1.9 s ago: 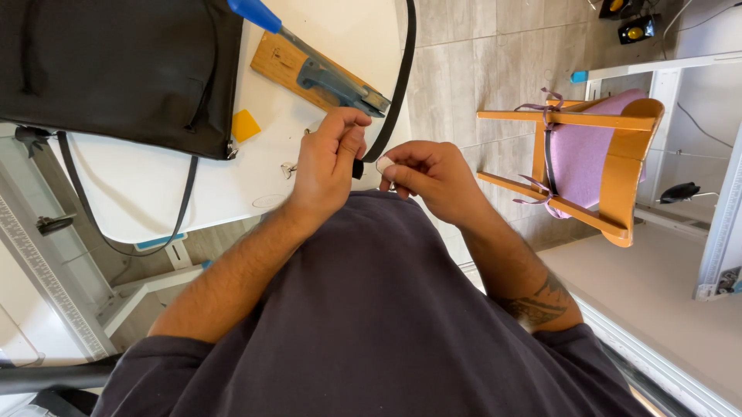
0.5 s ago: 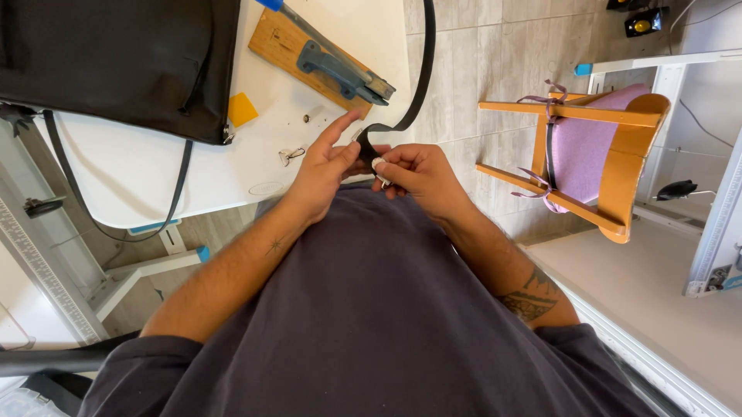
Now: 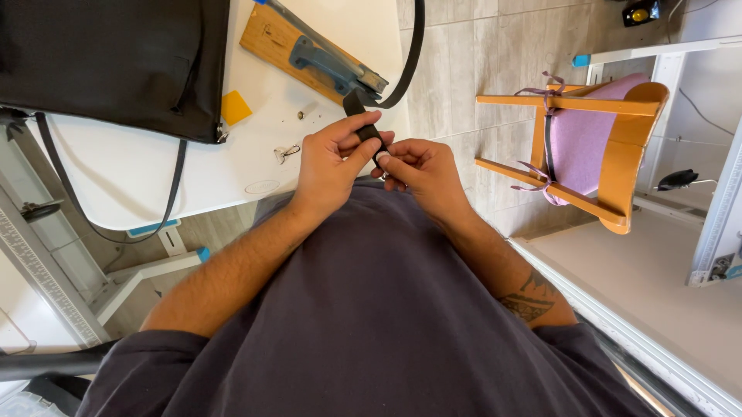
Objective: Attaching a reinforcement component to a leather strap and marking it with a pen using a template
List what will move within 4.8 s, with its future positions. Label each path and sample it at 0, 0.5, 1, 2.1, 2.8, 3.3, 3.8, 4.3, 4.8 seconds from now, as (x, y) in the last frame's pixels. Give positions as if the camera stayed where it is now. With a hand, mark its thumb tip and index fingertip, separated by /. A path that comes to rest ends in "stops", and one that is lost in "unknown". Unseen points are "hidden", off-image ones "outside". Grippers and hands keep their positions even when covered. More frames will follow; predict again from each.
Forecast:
black leather strap: (409, 67) (413, 73) (409, 69) (408, 69) (408, 70) (409, 69) (423, 56) (432, 48) (436, 46)
metal swivel snap hook: (383, 168) (389, 166) hidden (389, 158) (387, 159) (388, 158) (386, 164) (389, 157) (392, 153)
small white reinforcement strip: (381, 156) (387, 151) (393, 146) (389, 141) (386, 145) (386, 142) (383, 149) (389, 140) (391, 136)
left hand: (383, 144)/(384, 113) (392, 151)/(387, 105) (381, 140)/(373, 96) (391, 141)/(381, 96) (372, 130)/(375, 99) (371, 128)/(373, 95) (373, 127)/(377, 88) (385, 127)/(390, 96) (386, 119)/(392, 89)
right hand: (379, 161)/(377, 157) (382, 154)/(383, 150) (381, 162)/(380, 146) (385, 147)/(380, 143) (385, 148)/(379, 145) (385, 147)/(380, 145) (384, 151)/(379, 148) (390, 145)/(386, 141) (393, 140)/(388, 138)

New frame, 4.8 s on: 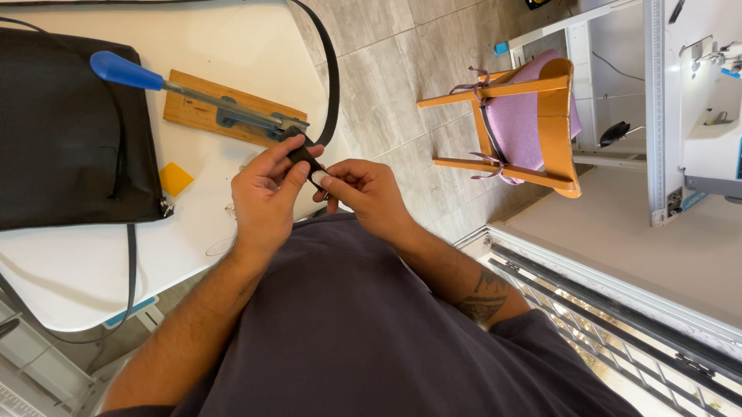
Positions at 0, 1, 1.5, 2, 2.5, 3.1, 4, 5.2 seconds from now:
black leather strap: (334, 90) (329, 63) (319, 89) (320, 93) (320, 93) (309, 90) (323, 78) (323, 84)
metal swivel snap hook: (325, 192) (318, 197) (322, 197) (324, 193) (328, 184) (333, 173) (335, 161) (340, 163)
small white reinforcement strip: (319, 177) (313, 183) (316, 184) (320, 177) (323, 175) (325, 161) (334, 151) (335, 150)
left hand: (308, 164)/(305, 137) (305, 169)/(301, 141) (308, 172)/(303, 141) (313, 175)/(295, 136) (321, 176)/(299, 136) (323, 150)/(303, 109) (326, 133)/(315, 89) (326, 145)/(311, 94)
right hand: (322, 181)/(317, 179) (315, 188)/(312, 188) (318, 187)/(315, 185) (322, 180)/(317, 178) (319, 180)/(318, 179) (329, 186)/(324, 165) (340, 164)/(333, 154) (338, 152)/(336, 160)

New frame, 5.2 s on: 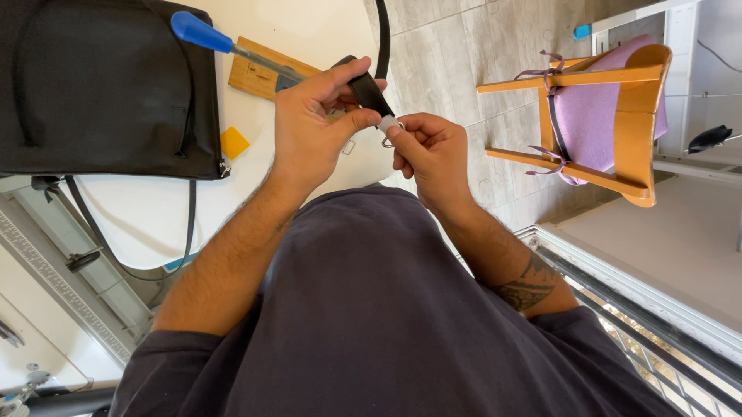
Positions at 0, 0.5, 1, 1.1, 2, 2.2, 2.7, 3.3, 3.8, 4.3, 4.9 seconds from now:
metal swivel snap hook: (391, 138) (392, 141) (390, 134) (388, 134) (383, 135) (382, 136) (381, 136) (382, 125) (387, 119) (387, 119) (373, 126)
small white reinforcement strip: (387, 123) (388, 125) (384, 119) (383, 116) (385, 116) (386, 117) (384, 117) (376, 107) (376, 104) (376, 103) (373, 113)
left hand: (379, 116)/(370, 61) (385, 117)/(374, 66) (379, 104)/(370, 56) (378, 100)/(370, 52) (383, 103)/(379, 53) (385, 105)/(377, 54) (381, 104)/(375, 55) (368, 89)/(362, 42) (370, 86)/(359, 39) (368, 85)/(357, 38) (367, 97)/(360, 50)
right hand: (390, 126)/(387, 134) (393, 131)/(390, 138) (386, 141)/(384, 131) (384, 145)/(380, 133) (388, 120)/(383, 117) (388, 122)/(382, 116) (386, 124)/(383, 116) (386, 137)/(386, 121) (392, 130)/(392, 116) (391, 131)/(392, 117) (369, 145)/(374, 125)

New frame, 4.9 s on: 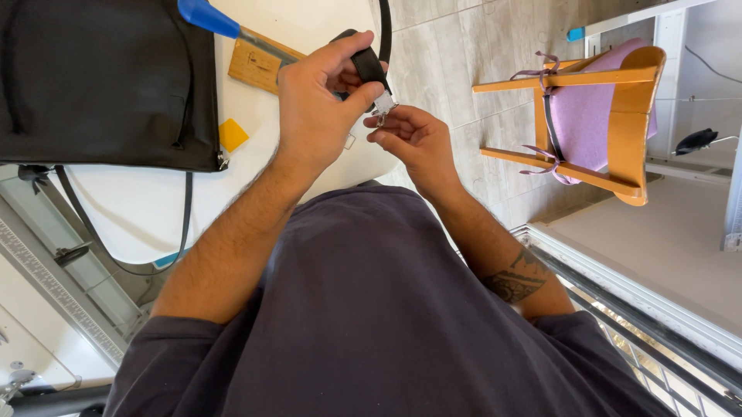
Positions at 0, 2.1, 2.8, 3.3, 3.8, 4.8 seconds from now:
black leather strap: (386, 41) outside (171, 104) (183, 143) (132, 148) (194, 100)
metal swivel snap hook: (380, 117) (516, 169) (305, 171) stops
small white reinforcement strip: (384, 102) hidden hidden hidden hidden (306, 163)
right hand: (376, 137)/(381, 116) (534, 142)/(534, 141) (295, 164)/(300, 158) (292, 160)/(296, 162) (298, 173)/(296, 164) (301, 156)/(307, 149)

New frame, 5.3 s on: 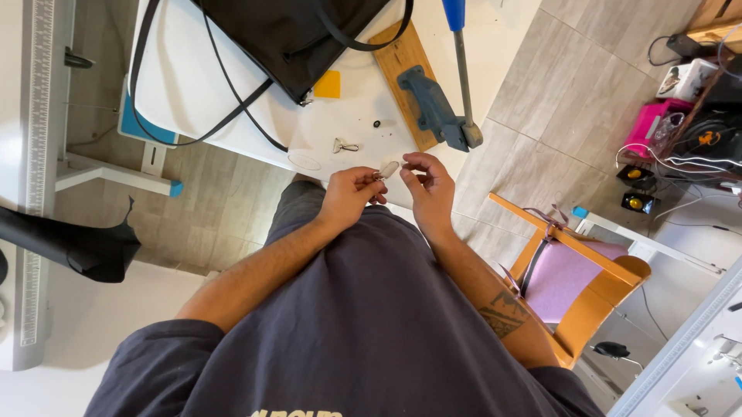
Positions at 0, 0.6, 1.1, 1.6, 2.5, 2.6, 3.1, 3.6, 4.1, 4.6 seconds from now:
black leather strap: (345, 39) (345, 39) (345, 39) (345, 39) (204, 22) (199, 18) outside outside outside outside
metal swivel snap hook: (379, 177) (369, 182) (335, 182) (341, 177) (335, 136) stops
small white reinforcement strip: (391, 168) (385, 182) (399, 152) hidden hidden hidden hidden hidden hidden hidden
rectangular metal slider buckle: (409, 162) (409, 162) (409, 162) (409, 162) (404, 162) (402, 162) (404, 161) (357, 116) (367, 113) (381, 100)
left hand: (383, 185)/(386, 177) (368, 189)/(369, 180) (332, 185)/(336, 181) (335, 181)/(341, 176) (270, 134)/(280, 129) (270, 134)/(276, 131) (277, 116)/(279, 121) (337, 93)/(330, 104) (340, 84)/(334, 96) (341, 89)/(339, 99)
right hand: (401, 167)/(406, 161) (382, 182)/(387, 175) (400, 155)/(403, 153) (368, 190)/(371, 185) (397, 166)/(416, 164) (395, 169)/(415, 164) (400, 163)/(403, 164) (364, 124)/(366, 117) (370, 118)/(374, 95) (386, 110)/(384, 114)

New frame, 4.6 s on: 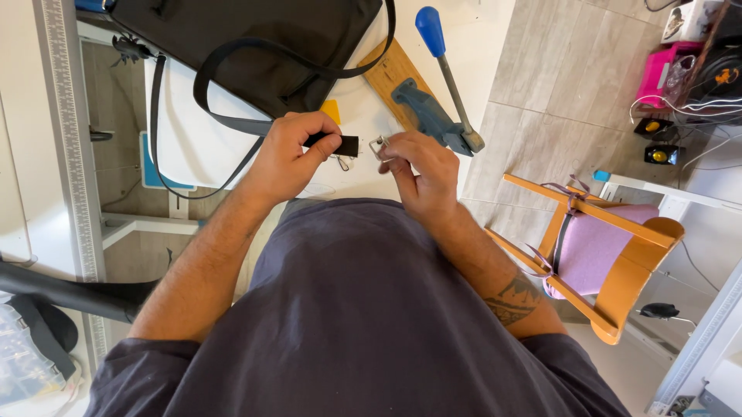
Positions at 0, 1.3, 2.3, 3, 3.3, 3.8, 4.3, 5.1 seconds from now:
black leather strap: (215, 60) (225, 70) (214, 68) (220, 68) (219, 66) (214, 66) (218, 71) (313, 70)
rectangular metal slider buckle: (378, 147) (361, 132) (359, 150) (365, 150) (365, 149) (363, 151) (361, 154) (361, 174)
left hand: (340, 137)/(340, 146) (351, 147)/(346, 142) (351, 138)/(350, 152) (378, 155)/(371, 130) (374, 157)/(370, 131) (374, 160)/(372, 135) (361, 150)/(366, 146) (351, 159)/(356, 160)
right hand: (384, 151)/(383, 156) (374, 146)/(379, 126) (367, 148)/(372, 140) (364, 150)/(374, 148) (367, 150)/(375, 149) (366, 152)/(377, 148) (370, 156)/(374, 148) (353, 167)/(348, 163)

